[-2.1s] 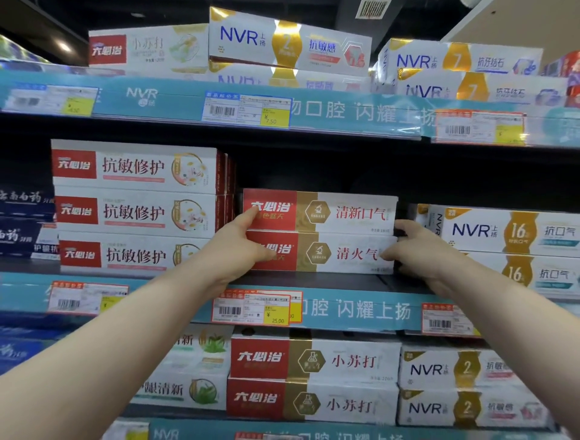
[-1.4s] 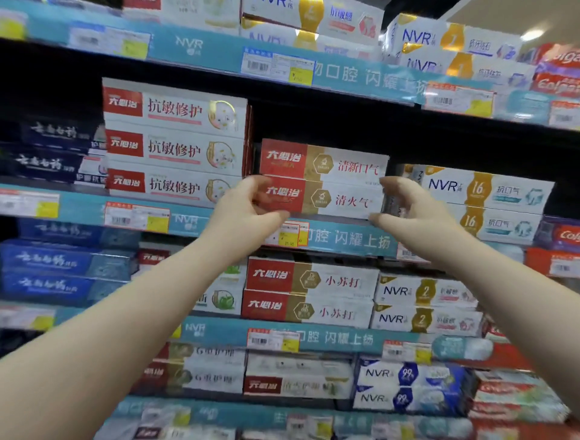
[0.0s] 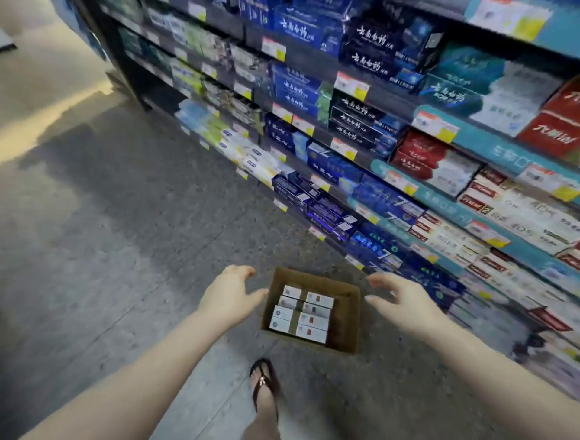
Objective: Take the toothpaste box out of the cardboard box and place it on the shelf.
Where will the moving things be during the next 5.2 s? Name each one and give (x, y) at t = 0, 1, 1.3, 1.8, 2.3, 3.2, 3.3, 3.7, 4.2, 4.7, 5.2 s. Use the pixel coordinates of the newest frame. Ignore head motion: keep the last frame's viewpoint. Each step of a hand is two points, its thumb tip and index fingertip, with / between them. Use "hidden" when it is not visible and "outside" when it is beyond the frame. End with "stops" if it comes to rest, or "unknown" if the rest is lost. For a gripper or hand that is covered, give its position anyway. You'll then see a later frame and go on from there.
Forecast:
red, gold and white toothpaste box: (301, 318) (301, 318) (301, 317) (299, 314) (319, 303) (374, 246) (403, 234) outside hidden hidden hidden
red, gold and white toothpaste box: (298, 330) (298, 330) (298, 330) (301, 332) (302, 331) (341, 288) (355, 281) (492, 293) outside hidden hidden
left hand: (269, 288)/(254, 271) (291, 321)/(287, 309) (289, 326)/(289, 317) (284, 331)/(288, 316) (283, 329)/(289, 314) (305, 282)/(318, 266) (309, 273)/(327, 256) (410, 269)/(442, 242) outside unknown
right hand: (364, 296)/(362, 277) (318, 321)/(317, 310) (318, 326)/(317, 312) (316, 324)/(315, 307) (333, 319)/(337, 304) (395, 279)/(405, 256) (425, 277)/(442, 254) outside unknown

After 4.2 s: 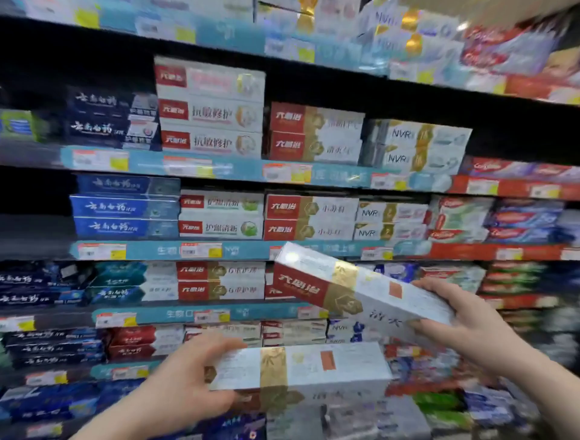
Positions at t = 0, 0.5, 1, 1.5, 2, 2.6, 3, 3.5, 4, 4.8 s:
red, gold and white toothpaste box: (362, 295) (384, 188) (338, 136) (325, 145) (331, 147) (332, 149) (332, 149) (330, 151) (328, 153) (325, 152)
red, gold and white toothpaste box: (299, 375) (337, 271) (310, 203) (310, 194) (323, 176) (343, 116) (330, 123) (330, 126) (328, 126) (323, 125)
left hand: (241, 384)/(253, 345) (287, 278)/(297, 251) (275, 205)/(281, 185) (276, 199)/(281, 179) (300, 182)/(293, 165) (322, 112)/(322, 99) (309, 117)/(312, 106) (304, 116)/(296, 88) (290, 131)/(282, 126) (289, 129)/(273, 126)
right hand: (408, 322)/(407, 287) (410, 199)/(410, 175) (366, 139)/(366, 121) (351, 146)/(345, 135) (355, 148)/(349, 134) (404, 147)/(403, 132) (385, 135)/(384, 117) (372, 140)/(374, 126) (367, 141)/(366, 150) (361, 142)/(362, 151)

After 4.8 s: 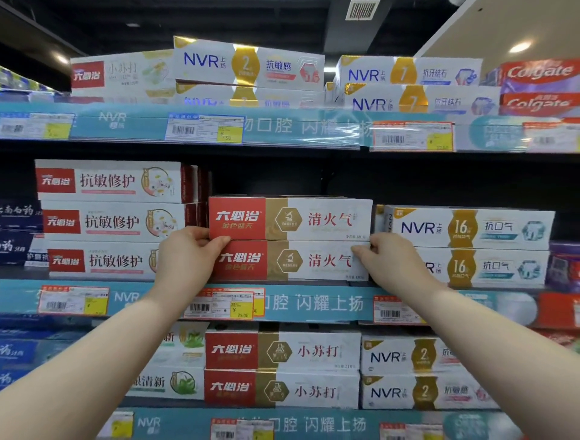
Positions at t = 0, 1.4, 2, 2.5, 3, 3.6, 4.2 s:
right hand: (352, 241)/(357, 252) outside unknown

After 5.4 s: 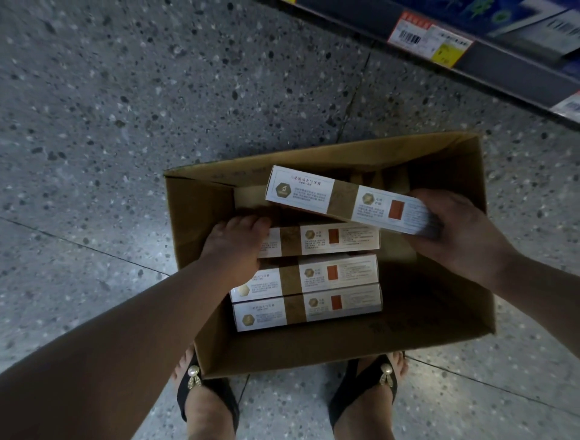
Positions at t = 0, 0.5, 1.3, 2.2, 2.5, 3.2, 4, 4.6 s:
red, gold and white toothpaste box: (352, 202) (366, 191) hidden hidden hidden hidden hidden hidden
red, gold and white toothpaste box: (306, 239) (333, 274) hidden hidden hidden hidden hidden hidden
left hand: (265, 256)/(269, 213) (259, 302)/(268, 242) unknown
right hand: (405, 237)/(404, 197) (456, 249)/(455, 176) unknown

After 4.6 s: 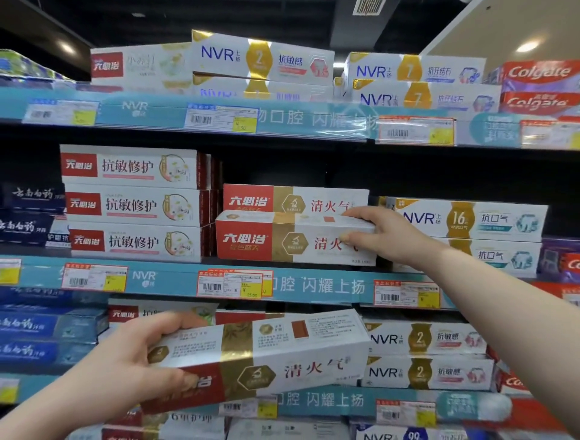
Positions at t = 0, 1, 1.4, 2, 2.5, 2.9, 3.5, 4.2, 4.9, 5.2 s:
red, gold and white toothpaste box: (295, 239) (300, 247) (298, 250) (298, 250) (298, 249) (298, 249) (298, 250) (290, 252) stops
red, gold and white toothpaste box: (256, 359) (256, 318) (295, 208) (302, 209) (303, 209) (298, 208) (301, 208) (300, 208) (300, 208) hidden
left hand: (193, 386)/(214, 331) (171, 395)/(213, 296) (246, 209)/(257, 182) (267, 195)/(269, 180) (249, 230)/(217, 191) (238, 221)/(231, 227) (243, 235)/(229, 216) (217, 263)/(206, 238) outside unknown
right hand: (339, 233)/(339, 209) (355, 238)/(360, 213) (405, 248)/(404, 236) (395, 240)/(404, 207) (368, 239)/(378, 226) (349, 238)/(365, 243) (348, 241)/(360, 237) (337, 285)/(361, 240) outside unknown

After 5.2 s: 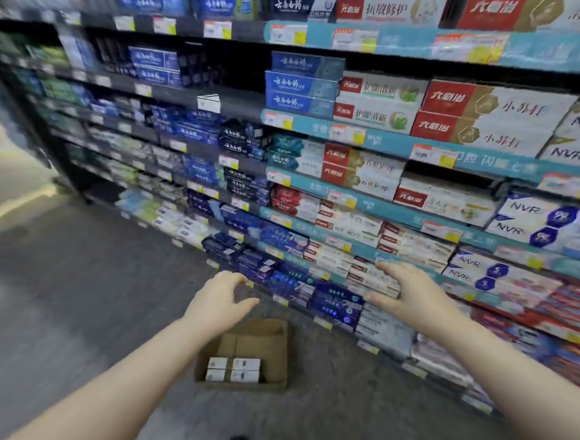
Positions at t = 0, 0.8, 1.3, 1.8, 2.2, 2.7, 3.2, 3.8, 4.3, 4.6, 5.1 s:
red, gold and white toothpaste box: (234, 364) (234, 364) (234, 364) (234, 364) (236, 363) (234, 362) (257, 342) (252, 341) (253, 295) (258, 244) (307, 180)
red, gold and white toothpaste box: (232, 376) (232, 376) (232, 376) (232, 376) (232, 376) (232, 376) (235, 375) (238, 360) (230, 311) (226, 268) (260, 219)
left hand: (260, 293)/(250, 277) (156, 294)/(156, 282) (197, 319)/(196, 318) (214, 355)/(215, 345) (220, 362)/(222, 351) (219, 362)/(221, 353) (219, 379)/(227, 366) (223, 366)/(228, 353) (207, 318)/(217, 307) (196, 276)/(212, 262) (214, 208)/(252, 192)
right hand: (361, 292)/(370, 258) (217, 293)/(232, 278) (232, 323)/(239, 316) (244, 354)/(248, 345) (248, 366)/(250, 353) (249, 365)/(249, 350) (269, 355)/(272, 343) (263, 352)/(266, 339) (267, 309)/(272, 295) (274, 265)/(281, 250) (352, 237)/(340, 199)

